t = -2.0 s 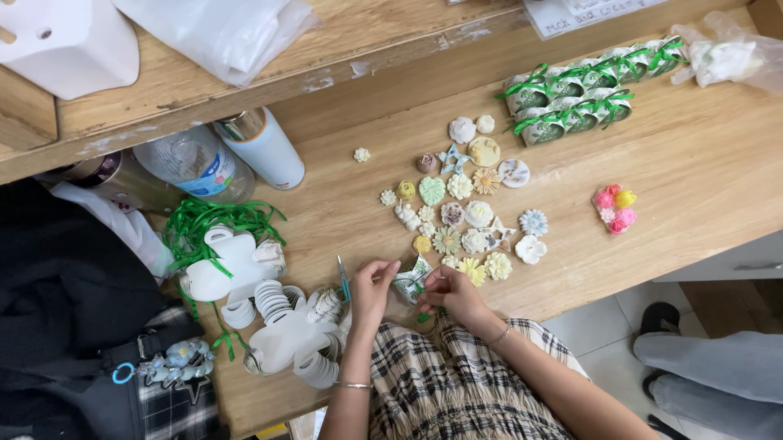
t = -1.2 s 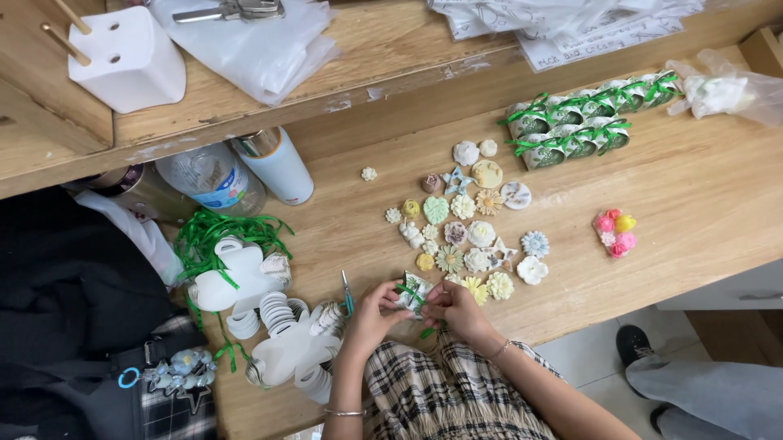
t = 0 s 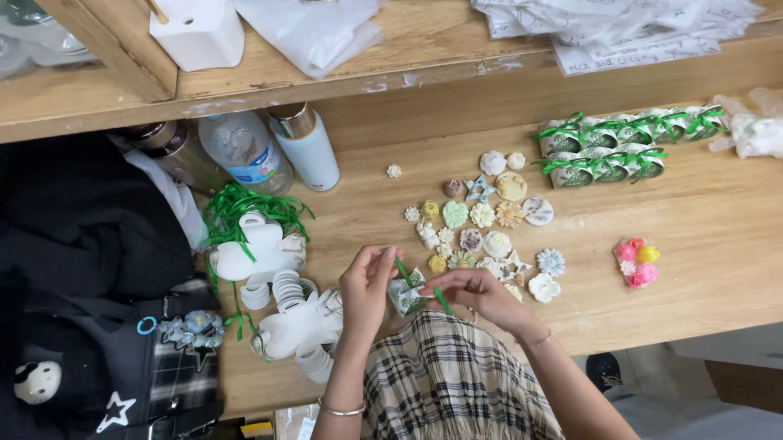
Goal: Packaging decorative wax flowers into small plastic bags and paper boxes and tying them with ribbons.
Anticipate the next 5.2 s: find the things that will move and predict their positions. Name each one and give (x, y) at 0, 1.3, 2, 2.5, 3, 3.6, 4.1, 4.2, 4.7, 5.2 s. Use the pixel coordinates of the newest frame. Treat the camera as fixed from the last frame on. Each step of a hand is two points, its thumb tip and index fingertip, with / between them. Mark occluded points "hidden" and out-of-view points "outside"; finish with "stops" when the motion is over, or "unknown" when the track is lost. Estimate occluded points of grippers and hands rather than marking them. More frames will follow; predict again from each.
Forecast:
small green and white paper gift box: (407, 293) (417, 269) (415, 272) (416, 273) (417, 271) (414, 264) (408, 264) (409, 265) (413, 260) (412, 258)
green satin ribbon: (407, 276) (420, 242) (428, 233) (423, 241) (405, 258) (405, 262) (402, 272) (404, 272) (408, 256) (412, 259)
left hand: (387, 252)/(394, 253) (420, 225)/(420, 219) (425, 254)/(421, 224) (415, 257)/(411, 259) (414, 256)/(407, 250) (408, 258)/(403, 252) (357, 267)/(354, 264) (354, 264)/(350, 261) (345, 248)/(341, 249) (369, 298)/(366, 273)
right hand: (445, 296)/(425, 287) (424, 234)/(415, 237) (423, 247)/(417, 253) (421, 246)/(420, 249) (422, 259)/(417, 250) (423, 275)/(414, 261) (435, 292)/(435, 286) (445, 286)/(444, 278) (467, 269)/(467, 264) (468, 264)/(459, 250)

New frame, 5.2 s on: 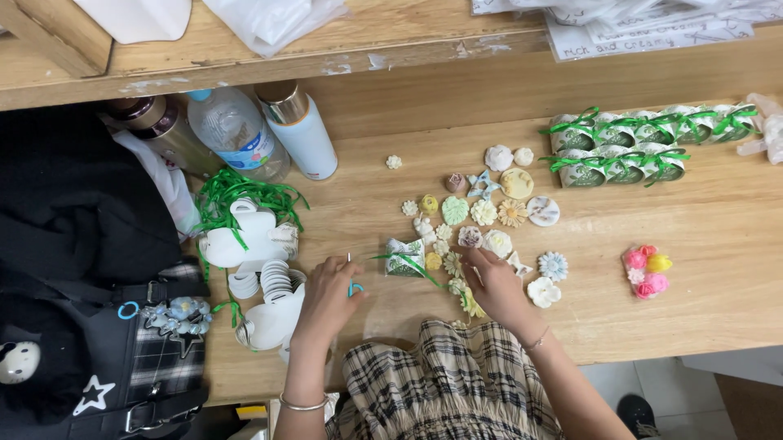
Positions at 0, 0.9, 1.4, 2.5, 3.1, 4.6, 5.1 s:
green satin ribbon: (405, 258) (400, 265) (398, 262) (396, 273) stops
left hand: (360, 295)/(358, 269) (378, 266)/(388, 268) (391, 265)/(394, 258) (397, 275)/(394, 269) (398, 273)/(390, 273) (400, 285)/(401, 277) (403, 306)/(405, 278)
right hand: (462, 266)/(455, 251) (422, 272)/(421, 277) (414, 261)/(405, 258) (404, 277)/(398, 271) (402, 267)/(402, 264) (404, 266)/(403, 263) (415, 269)/(416, 262)

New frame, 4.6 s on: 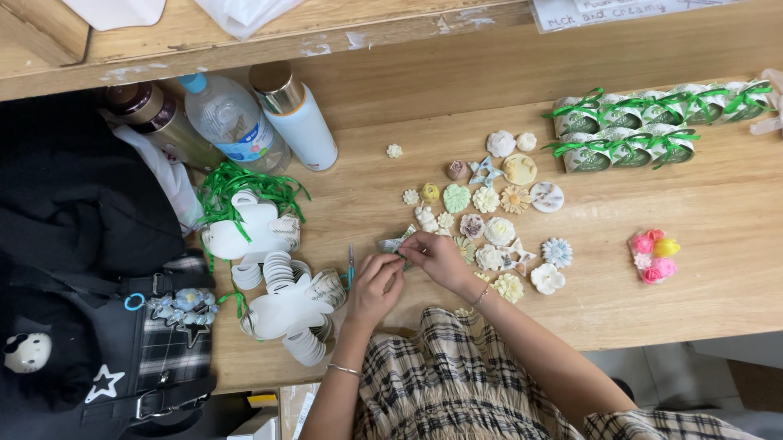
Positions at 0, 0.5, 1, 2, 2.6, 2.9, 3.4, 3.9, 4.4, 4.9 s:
left hand: (400, 271)/(400, 263) (403, 292)/(404, 264) (400, 274)/(386, 264) (399, 262)/(394, 257) (393, 264)/(387, 259) (389, 267)/(383, 262) (387, 267)/(383, 264) (385, 264)/(381, 260) (386, 268)/(380, 265) (374, 270)/(367, 270)
right hand: (404, 252)/(404, 249) (415, 255)/(417, 248) (407, 261)/(412, 245) (411, 260)/(418, 241) (410, 259)/(408, 259) (407, 262)/(404, 262) (401, 258)/(402, 253) (404, 261)/(403, 262) (406, 250)/(409, 250) (412, 239)/(414, 233)

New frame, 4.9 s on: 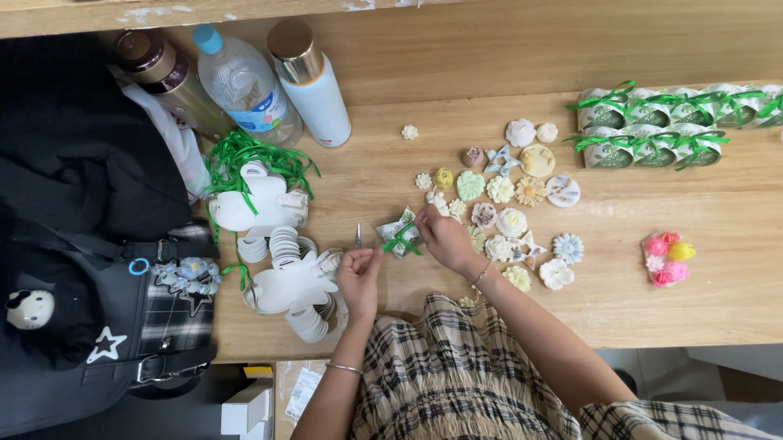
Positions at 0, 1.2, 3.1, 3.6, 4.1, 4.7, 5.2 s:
small green and white paper gift box: (400, 232) (405, 231) (757, 165) (772, 150) stops
green satin ribbon: (400, 238) (400, 235) (755, 163) (774, 141) stops
right hand: (419, 224)/(421, 218) (428, 218)/(433, 212) (779, 157)/(777, 152) outside (585, 290)/(579, 282) (459, 289)/(449, 281) (436, 313)/(425, 305)

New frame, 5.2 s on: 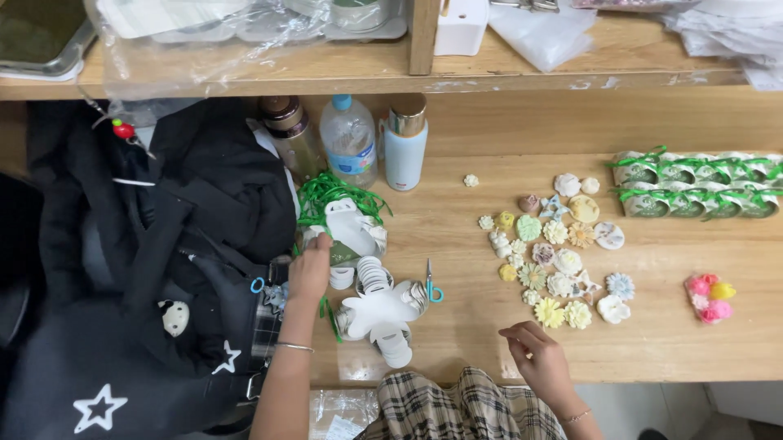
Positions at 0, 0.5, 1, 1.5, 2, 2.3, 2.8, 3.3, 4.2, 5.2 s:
flat white paper box blank: (344, 236) (410, 220) (491, 311) (517, 297) stops
small printed plastic bag: hidden hidden hidden hidden outside outside outside (750, 312) (508, 335) (554, 313)
left hand: (324, 249)/(323, 243) (420, 260)/(418, 246) (491, 355)/(503, 343) outside outside outside outside (767, 307)/(686, 232) (485, 328)/(461, 275) (569, 348)/(563, 320)
right hand: (513, 340)/(502, 333) (536, 338)/(526, 330) (636, 319)/(626, 308) outside outside outside outside (745, 278)/(749, 235) (542, 315)/(540, 309) (562, 328)/(555, 316)

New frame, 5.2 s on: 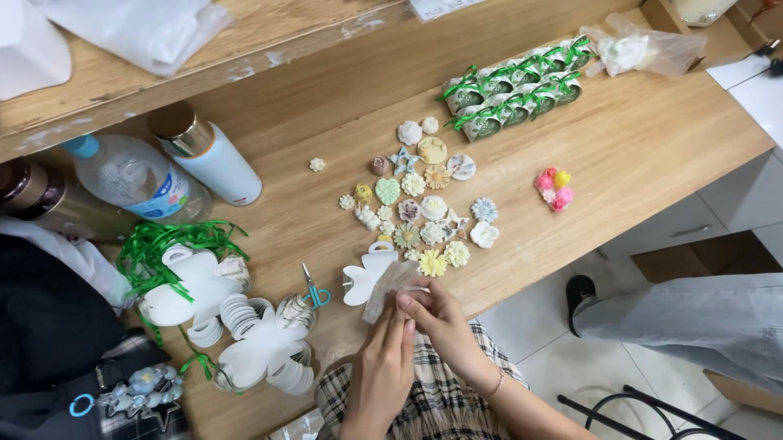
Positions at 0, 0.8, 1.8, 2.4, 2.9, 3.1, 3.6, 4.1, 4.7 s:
small printed plastic bag: (394, 291) (492, 239) (455, 262) (454, 259) (464, 249) (463, 248) (464, 246) (461, 249) (471, 221)
white cupped wax flower: (485, 235) (485, 235) (482, 233) (490, 200) (489, 169) (488, 165) (494, 166) (496, 161) (488, 194)
left hand: (409, 325)/(401, 297) (543, 296)/(520, 248) (473, 272)/(428, 229) (471, 270)/(425, 228) (478, 261)/(436, 215) (477, 260)/(435, 215) (478, 257)/(438, 211) (474, 260)/(436, 215) (486, 237)/(442, 184)
right hand: (407, 302)/(403, 288) (490, 247)/(475, 241) (483, 249)/(484, 219) (492, 218)/(490, 183) (489, 190)/(496, 150) (492, 185)/(490, 144) (519, 159)/(477, 144) (508, 144)/(480, 144) (503, 187)/(476, 173)

